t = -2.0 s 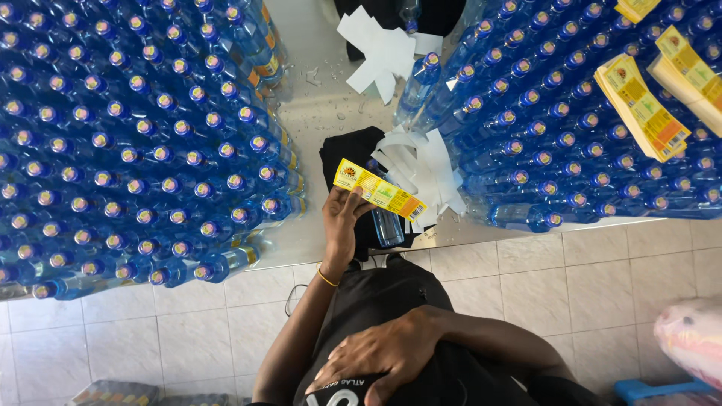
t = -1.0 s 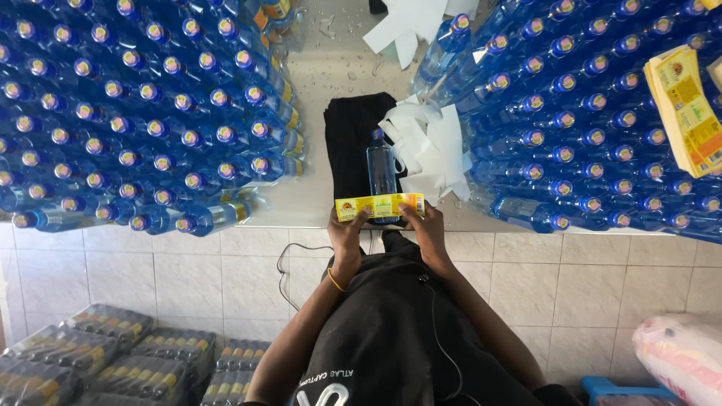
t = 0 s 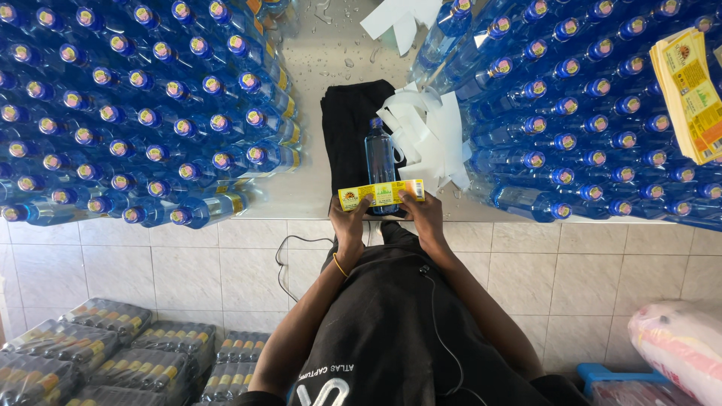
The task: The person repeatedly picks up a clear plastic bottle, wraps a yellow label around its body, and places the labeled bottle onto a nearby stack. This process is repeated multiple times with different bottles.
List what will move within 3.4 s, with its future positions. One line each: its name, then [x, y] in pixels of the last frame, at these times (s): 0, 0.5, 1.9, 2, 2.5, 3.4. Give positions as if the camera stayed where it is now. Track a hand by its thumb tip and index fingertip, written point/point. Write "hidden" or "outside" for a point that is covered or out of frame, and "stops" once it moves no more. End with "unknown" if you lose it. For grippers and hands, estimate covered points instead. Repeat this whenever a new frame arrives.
clear blue plastic bottle: [381, 165] [381, 161] [351, 209] [346, 211] [349, 203] [377, 169]
yellow label: [381, 194] [383, 191] [391, 214] [389, 216] [393, 218] [393, 198]
left hand: [373, 201]/[356, 204] [377, 202]/[348, 192] [359, 155]/[348, 133] [357, 153]/[346, 132] [356, 149]/[353, 128] [393, 203]/[381, 156]
right hand: [398, 197]/[404, 197] [383, 209]/[403, 194] [379, 234]/[406, 188] [377, 242]/[404, 187] [388, 254]/[391, 200] [403, 216]/[398, 177]

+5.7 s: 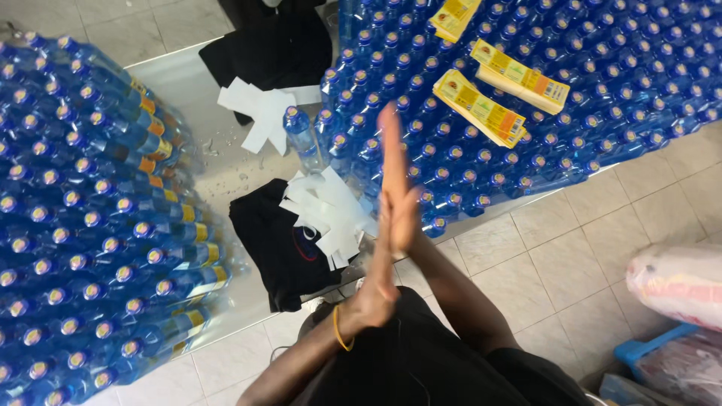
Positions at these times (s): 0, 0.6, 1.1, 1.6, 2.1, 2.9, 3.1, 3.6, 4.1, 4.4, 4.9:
clear blue plastic bottle: [303, 140] [303, 140] [303, 140] [303, 140] [303, 140] [272, 133] [256, 200] [304, 251] [300, 246] stops
yellow label: hidden hidden hidden hidden hidden [480, 100] [476, 153] [313, 236] [296, 244] [299, 250] [309, 257]
white label backing paper: hidden hidden hidden hidden hidden hidden [476, 153] [313, 236] [296, 244] [299, 250] [308, 257]
left hand: [421, 282]/[391, 211] [298, 210]/[327, 191] [351, 218]/[363, 205] [388, 273]/[395, 250] [316, 198]/[314, 198] [287, 145]/[254, 135] [258, 192]/[240, 192] [285, 234]/[274, 229] [280, 246]/[283, 241] [282, 251]/[288, 246] [299, 257]/[303, 251]
right hand: [368, 261]/[351, 183] [365, 324]/[350, 239] [410, 225]/[413, 234] [349, 295]/[348, 283] [461, 167]/[446, 157] [502, 103]/[505, 105] [478, 160]/[491, 160] [317, 237]/[317, 222] [288, 254]/[285, 232] [286, 260]/[286, 241] [308, 249]/[304, 242]

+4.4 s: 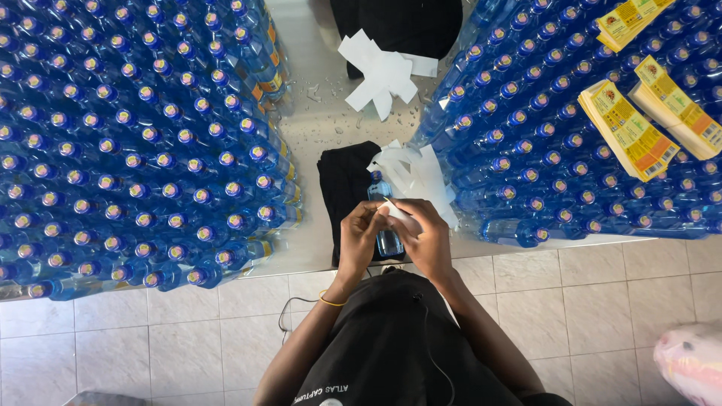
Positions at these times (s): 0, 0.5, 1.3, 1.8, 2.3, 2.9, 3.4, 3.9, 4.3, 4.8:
yellow label: [404, 220] [411, 229] [406, 233] [400, 229] [430, 245] [504, 222] [383, 208] [386, 235] [387, 241] [389, 242]
white label backing paper: [404, 220] [410, 229] [405, 233] [398, 228] [419, 218] [422, 169] hidden hidden hidden hidden
left hand: [387, 215]/[391, 212] [401, 227]/[403, 222] [391, 226]/[376, 201] [404, 246]/[400, 222] [403, 205]/[412, 216] [431, 172]/[414, 149] [372, 222]/[369, 212] [374, 248]/[369, 244] [377, 252]/[372, 255] [381, 250]/[375, 256]
right hand: [391, 226]/[396, 207] [414, 222]/[411, 214] [427, 229]/[422, 223] [418, 229]/[416, 225] [441, 235]/[438, 228] [515, 240]/[510, 236] [391, 241]/[388, 228] [405, 243]/[408, 243] stops

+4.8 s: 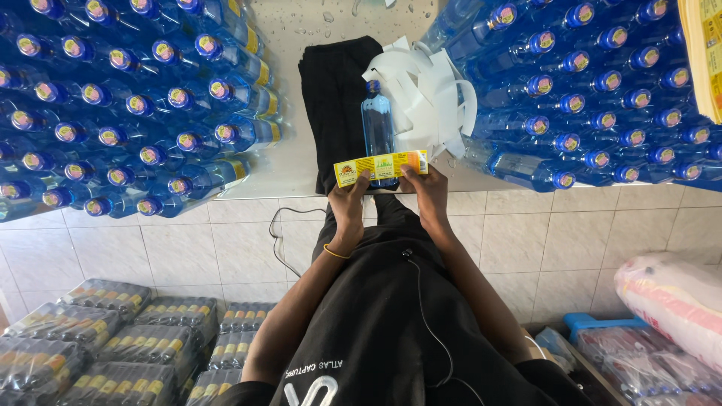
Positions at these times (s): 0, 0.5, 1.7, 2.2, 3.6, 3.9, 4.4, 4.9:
clear blue plastic bottle: [379, 134] [379, 134] [355, 185] [369, 162] [379, 119] [359, 125] [262, 176] hidden
yellow label: [381, 167] [383, 167] [394, 248] [396, 220] [367, 186] [349, 185] hidden hidden
left hand: [371, 177]/[364, 181] [372, 176]/[364, 179] [295, 225]/[297, 118] [393, 152]/[360, 101] [362, 192]/[339, 130] [359, 202]/[326, 141] [277, 215]/[258, 197] [366, 180]/[380, 172]
right hand: [400, 172]/[405, 172] [401, 171]/[407, 170] [431, 252]/[409, 181] [411, 170]/[410, 122] [391, 182]/[388, 136] [372, 178]/[364, 138] [262, 199]/[266, 159] [375, 163]/[380, 137]

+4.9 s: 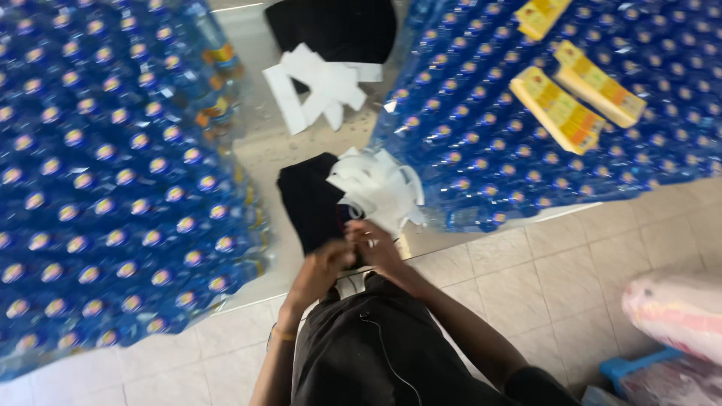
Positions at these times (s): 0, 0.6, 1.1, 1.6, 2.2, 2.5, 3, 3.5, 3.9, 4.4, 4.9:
clear blue plastic bottle: hidden [413, 153] [341, 178] [348, 234] [340, 231] stops
yellow label: hidden [549, 106] [557, 103] [378, 216] [346, 238] [343, 246] [367, 255] [355, 255] [359, 241] [374, 247] [459, 227]
white label backing paper: hidden hidden hidden [378, 216] [346, 238] [343, 246] [367, 255] [355, 255] [359, 241] [365, 243] [377, 182]
left hand: [344, 262]/[354, 253] [418, 152]/[396, 129] [331, 178]/[303, 169] [348, 214]/[321, 206] [328, 240]/[327, 233] [333, 248]/[333, 241] [348, 247]/[347, 240] [347, 243]/[335, 221] [329, 253]/[331, 242] [360, 240]/[365, 234] [342, 162]/[345, 162]
right hand: [350, 248]/[348, 227] [541, 119]/[549, 108] [584, 114]/[582, 113] [392, 221]/[392, 207] [341, 249]/[344, 225] [333, 256]/[332, 234] [369, 239]/[365, 235] [394, 243]/[390, 231] [383, 236]/[379, 233] [377, 241]/[371, 238] [500, 246]/[499, 240]

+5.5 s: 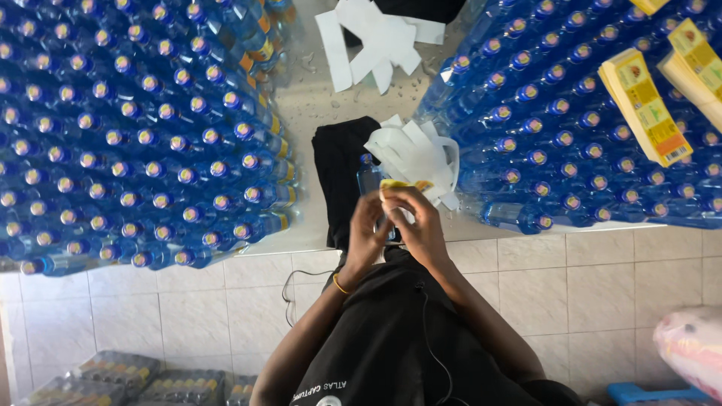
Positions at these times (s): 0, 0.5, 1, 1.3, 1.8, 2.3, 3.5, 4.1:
clear blue plastic bottle: [373, 196] [373, 196] [373, 196] [373, 196] [373, 196] [377, 195] [358, 205] [397, 199]
yellow label: [404, 187] [373, 212] [378, 223] [378, 224] [379, 224] [383, 221] [382, 229] [405, 249]
left hand: [400, 223]/[389, 196] [361, 220]/[358, 218] [369, 231]/[364, 239] [371, 231]/[364, 240] [370, 230]/[364, 240] [379, 229]/[370, 235] [362, 184]/[343, 165] [356, 230]/[361, 182]
right hand: [388, 210]/[387, 195] [397, 231]/[395, 226] [393, 233]/[399, 232] [393, 234]/[398, 230] [393, 234]/[399, 232] [375, 243]/[405, 221] [371, 240]/[398, 190] [429, 216]/[382, 215]

